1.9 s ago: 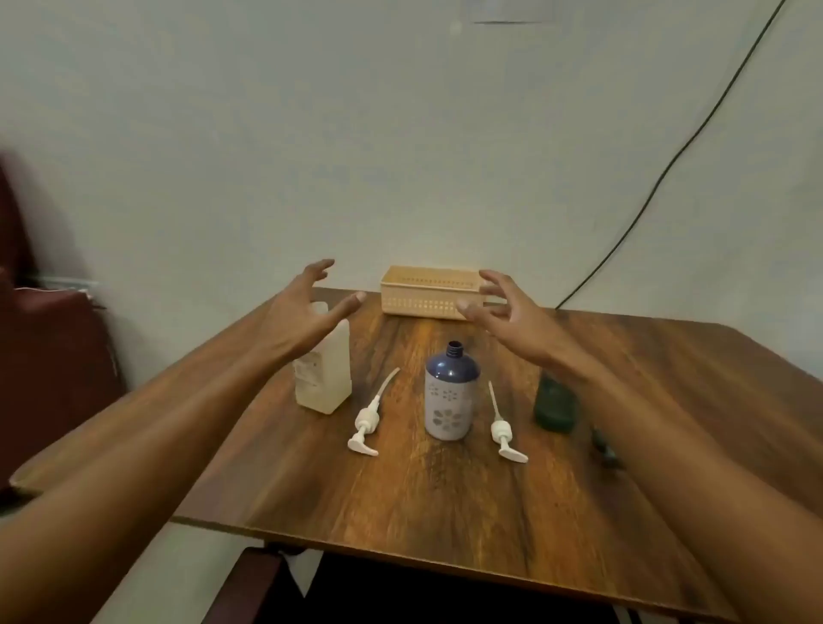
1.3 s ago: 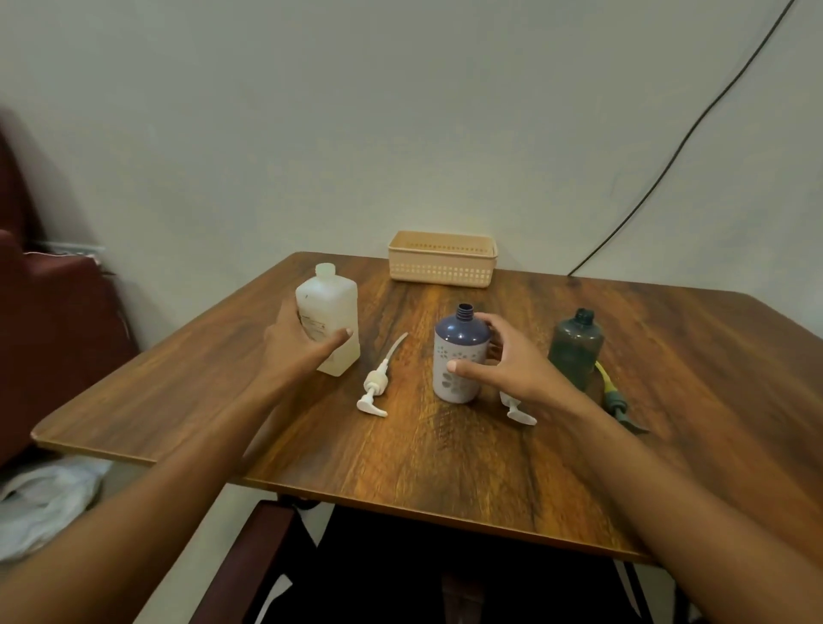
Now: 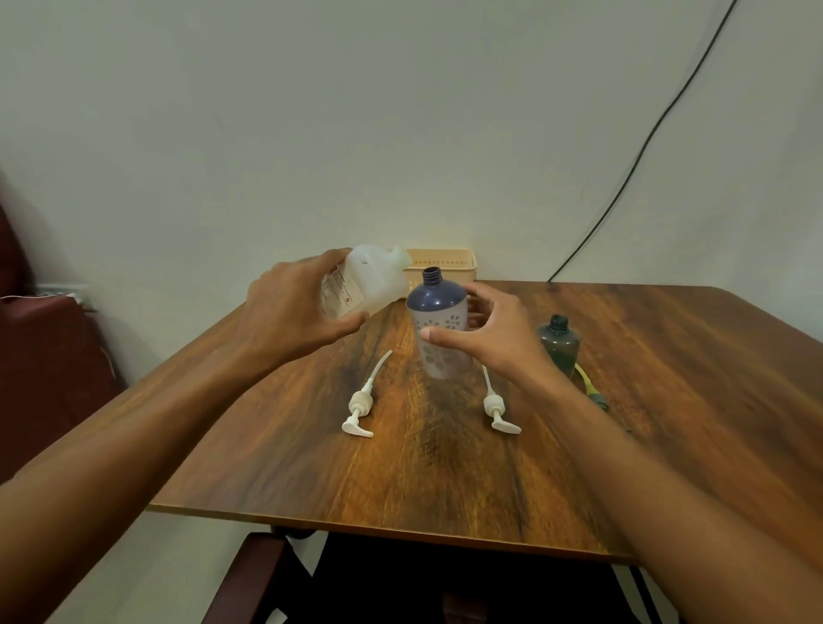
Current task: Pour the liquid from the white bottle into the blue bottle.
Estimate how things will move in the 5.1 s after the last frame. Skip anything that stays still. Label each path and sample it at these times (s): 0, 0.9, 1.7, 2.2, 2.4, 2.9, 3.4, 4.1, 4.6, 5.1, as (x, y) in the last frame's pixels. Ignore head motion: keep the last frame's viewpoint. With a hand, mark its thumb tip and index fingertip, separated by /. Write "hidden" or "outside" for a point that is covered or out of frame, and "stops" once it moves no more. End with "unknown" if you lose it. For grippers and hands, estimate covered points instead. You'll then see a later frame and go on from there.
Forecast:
blue bottle with floral label: (440, 325) (435, 338) stops
left hand: (367, 311)/(355, 249) (365, 314)/(364, 249) (359, 302)/(374, 242) (354, 300)/(374, 238) (354, 299)/(375, 237) (353, 295)/(377, 234) stops
right hand: (424, 330)/(449, 283) (418, 343)/(445, 292) stops

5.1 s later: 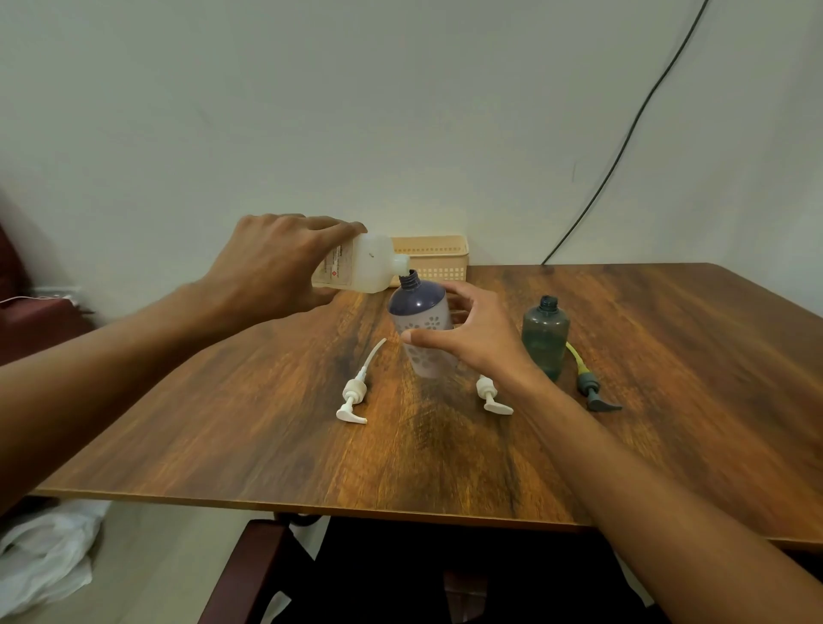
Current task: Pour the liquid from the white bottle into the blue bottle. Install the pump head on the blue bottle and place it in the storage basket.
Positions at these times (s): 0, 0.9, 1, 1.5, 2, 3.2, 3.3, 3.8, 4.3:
translucent white rectangular bottle: (346, 262) (347, 263) (348, 263) (348, 265) (348, 264) (324, 292) (318, 292) (298, 307) (293, 337)
blue bottle with floral label: (423, 325) (422, 325) (422, 326) (422, 327) (423, 327) (425, 302) (428, 297) (433, 295) (435, 297)
left hand: (345, 283)/(362, 217) (346, 284)/(364, 216) (347, 284)/(365, 218) (345, 284)/(364, 219) (345, 284)/(363, 219) (352, 303)/(322, 254) (349, 301)/(316, 258) (328, 314)/(292, 280) (317, 341)/(281, 309)
right hand: (406, 330)/(431, 281) (406, 332)/(431, 282) (406, 330)/(431, 282) (406, 331)/(432, 284) (406, 331)/(431, 283) (409, 305)/(435, 262) (411, 300)/(437, 257) (417, 298)/(441, 255) (418, 301)/(444, 256)

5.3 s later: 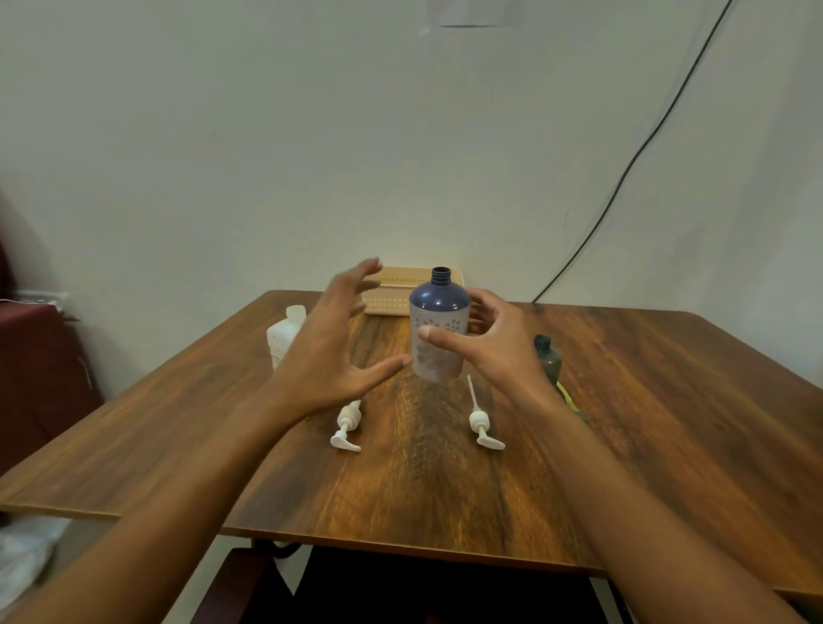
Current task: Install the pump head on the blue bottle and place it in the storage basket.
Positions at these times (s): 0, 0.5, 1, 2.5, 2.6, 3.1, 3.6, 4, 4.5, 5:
blue bottle with floral label: (438, 327) (435, 325) (418, 327) (424, 340) (425, 342) (433, 346) (432, 345) (438, 347) (441, 346) (446, 347)
white pump head with tube: (478, 421) (478, 421) (478, 421) (524, 178) (516, 185) (470, 242) (441, 293) (447, 296) (452, 293) (456, 293)
left hand: (411, 359)/(375, 260) (453, 355)/(417, 287) (441, 348)/(398, 284) (442, 366)/(406, 300) (444, 368)/(409, 301) (450, 374)/(417, 305) (453, 369)/(415, 300) (456, 372)/(420, 302) (459, 371)/(422, 298) (464, 374)/(428, 300)
right hand: (423, 329)/(451, 287) (420, 333)/(451, 287) (479, 390)/(443, 369) (519, 192)/(524, 172) (511, 200)/(517, 177) (469, 256)/(473, 231) (438, 301)/(436, 276) (432, 308)/(449, 294) (429, 298)/(449, 293) (426, 296)/(446, 291)

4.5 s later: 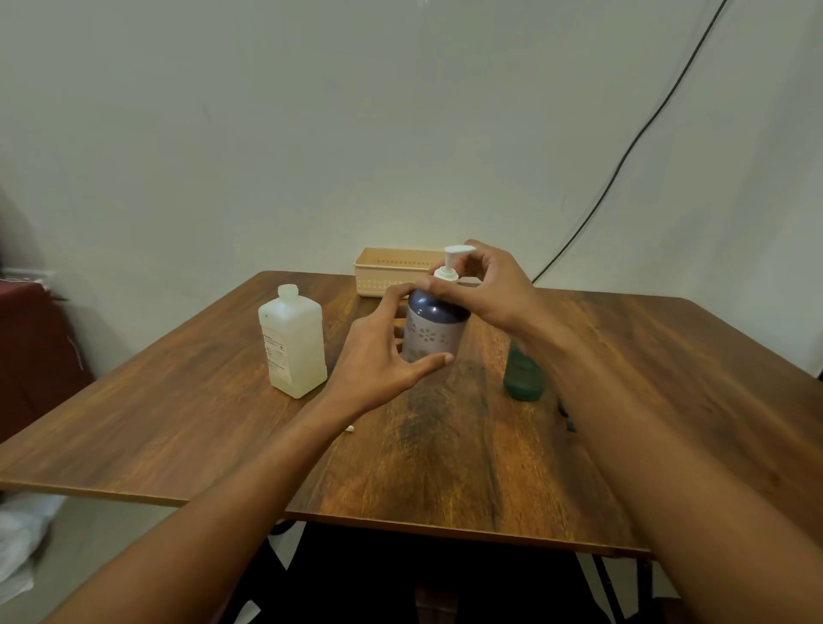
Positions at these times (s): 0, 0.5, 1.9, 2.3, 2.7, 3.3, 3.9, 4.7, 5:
blue bottle with floral label: (435, 327) (439, 327) (403, 206) (389, 172) (380, 206) (376, 243) (383, 248) stops
white pump head with tube: (446, 273) (451, 273) (413, 147) (395, 129) (384, 176) (380, 222) (382, 231) stops
left hand: (453, 351)/(416, 278) (457, 354)/(422, 280) (430, 226)/(399, 177) (407, 188)/(391, 149) (391, 222)/(383, 195) (382, 258)/(375, 241) (381, 249)/(369, 224) (389, 212)/(383, 184) (389, 233)/(381, 200)
right hand: (423, 278)/(444, 273) (420, 276)/(440, 272) (397, 156)/(412, 163) (385, 138)/(399, 141) (376, 185)/(391, 184) (374, 229)/(385, 230) (375, 230)/(389, 232) (490, 209)/(492, 206) (515, 223)/(514, 217)

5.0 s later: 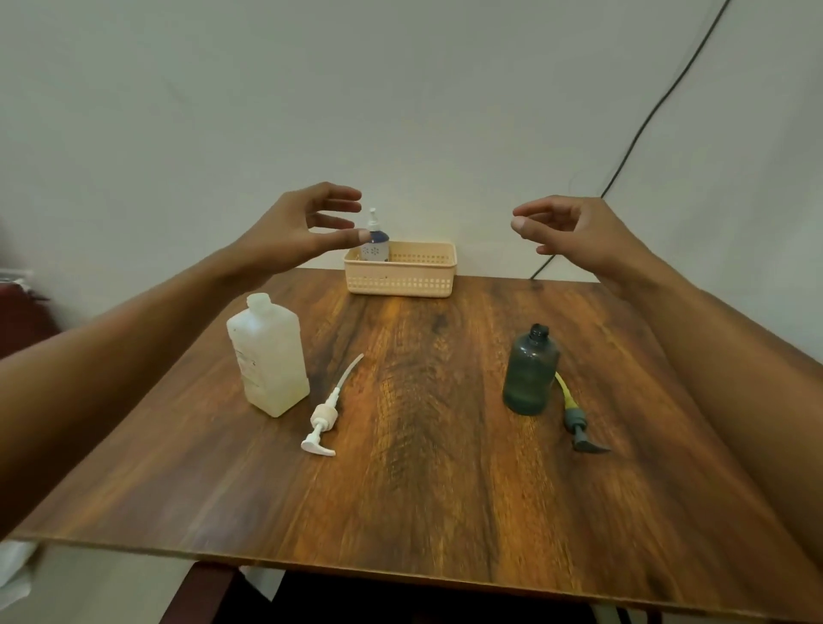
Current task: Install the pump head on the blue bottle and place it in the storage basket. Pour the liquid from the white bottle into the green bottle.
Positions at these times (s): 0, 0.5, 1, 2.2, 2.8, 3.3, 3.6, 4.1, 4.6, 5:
translucent white rectangular bottle: (269, 355) (269, 355) (272, 352) (358, 306) (361, 297) (355, 301) (351, 297) (349, 286) (352, 281) (354, 278)
left hand: (368, 235)/(361, 195) (309, 265)/(293, 225) (292, 355)/(245, 315) (380, 312)/(360, 246) (387, 319)/(389, 240) (385, 322)/(390, 241) (383, 319)/(389, 237) (382, 311)/(402, 230) (385, 310)/(408, 231) (389, 311)/(419, 231)
right hand: (515, 219)/(514, 211) (543, 274)/(539, 262) (528, 394)/(535, 349) (456, 334)/(477, 289) (442, 350)/(461, 300) (440, 356)/(459, 305) (438, 359)/(459, 309) stops

